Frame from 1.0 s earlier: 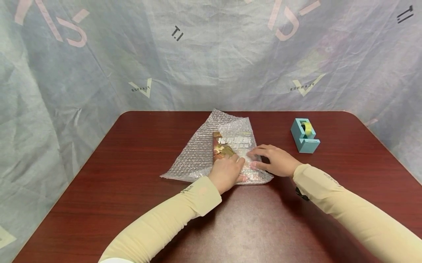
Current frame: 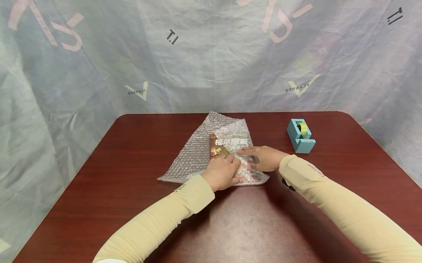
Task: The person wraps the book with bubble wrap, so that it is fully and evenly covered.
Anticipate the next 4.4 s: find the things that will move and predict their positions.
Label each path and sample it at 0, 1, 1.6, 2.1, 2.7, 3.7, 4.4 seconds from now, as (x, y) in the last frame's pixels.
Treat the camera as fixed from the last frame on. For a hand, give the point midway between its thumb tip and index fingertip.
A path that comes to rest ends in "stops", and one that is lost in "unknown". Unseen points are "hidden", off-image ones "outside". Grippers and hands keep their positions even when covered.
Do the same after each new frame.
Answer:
bubble wrap sheet: (213, 151) (215, 153) (214, 153) (214, 153) (221, 152) (231, 150) (233, 151)
left hand: (240, 174) (201, 160) (175, 169) (168, 168) (189, 153) (234, 154) (239, 170)

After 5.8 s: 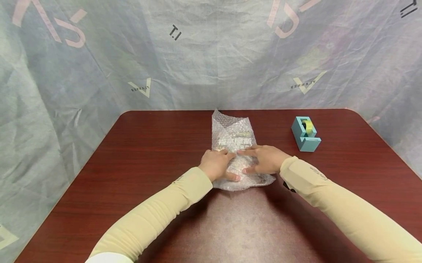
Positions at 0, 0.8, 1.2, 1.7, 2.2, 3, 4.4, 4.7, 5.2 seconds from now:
bubble wrap sheet: (235, 152) (239, 164) (240, 166) (241, 166) (242, 167) (242, 166) (245, 174) stops
book with illustrated cover: (235, 158) (239, 169) (240, 171) stops
left hand: (238, 166) (238, 172) (237, 176) (237, 177) (237, 177) (237, 177) (237, 177) (238, 173) (241, 169)
right hand: (241, 162) (243, 177) (244, 178) (251, 140) (255, 130) (249, 136) (248, 156) stops

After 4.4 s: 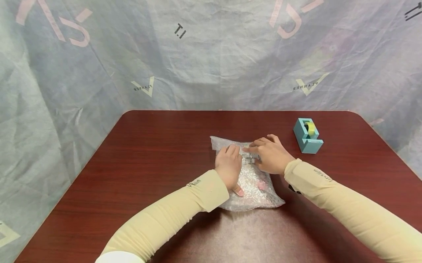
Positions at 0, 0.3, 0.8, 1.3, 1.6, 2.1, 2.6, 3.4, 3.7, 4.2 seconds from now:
bubble wrap sheet: (247, 175) (247, 175) (248, 175) (248, 176) (247, 176) (247, 176) (247, 176) (248, 173) (249, 168) (249, 165)
book with illustrated cover: (245, 174) (245, 174) (245, 174) (245, 174) (245, 174) (246, 175) (246, 175) (247, 171) (248, 167) (249, 164)
left hand: (239, 177) (240, 173) (243, 169) (238, 172) (238, 175) (241, 170) (242, 171) (243, 168) (245, 163) (245, 160)

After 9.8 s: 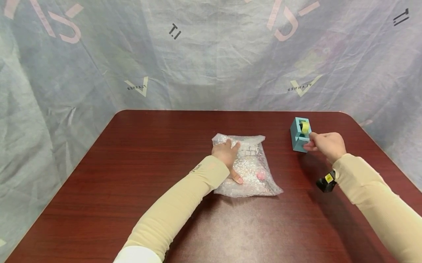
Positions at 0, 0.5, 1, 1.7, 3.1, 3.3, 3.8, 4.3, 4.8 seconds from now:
strip of clear tape: hidden hidden hidden (302, 144) (298, 151) (297, 150) (296, 152) (292, 143) (269, 137)
right hand: (309, 141) (312, 143) (309, 142) (304, 148) (293, 155) (292, 155) (295, 157) (302, 148) (273, 138)

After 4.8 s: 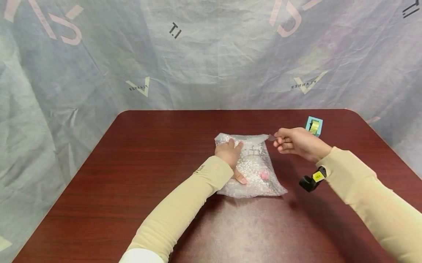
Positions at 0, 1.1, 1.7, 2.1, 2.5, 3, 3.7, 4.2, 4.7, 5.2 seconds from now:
strip of clear tape: (272, 137) (250, 151) (246, 154) (247, 139) (244, 134) (245, 153) (246, 129) (241, 135) (244, 153) (244, 153)
right hand: (276, 137) (253, 152) (251, 157) (250, 139) (246, 134) (246, 156) (248, 128) (243, 133) (246, 154) (247, 155)

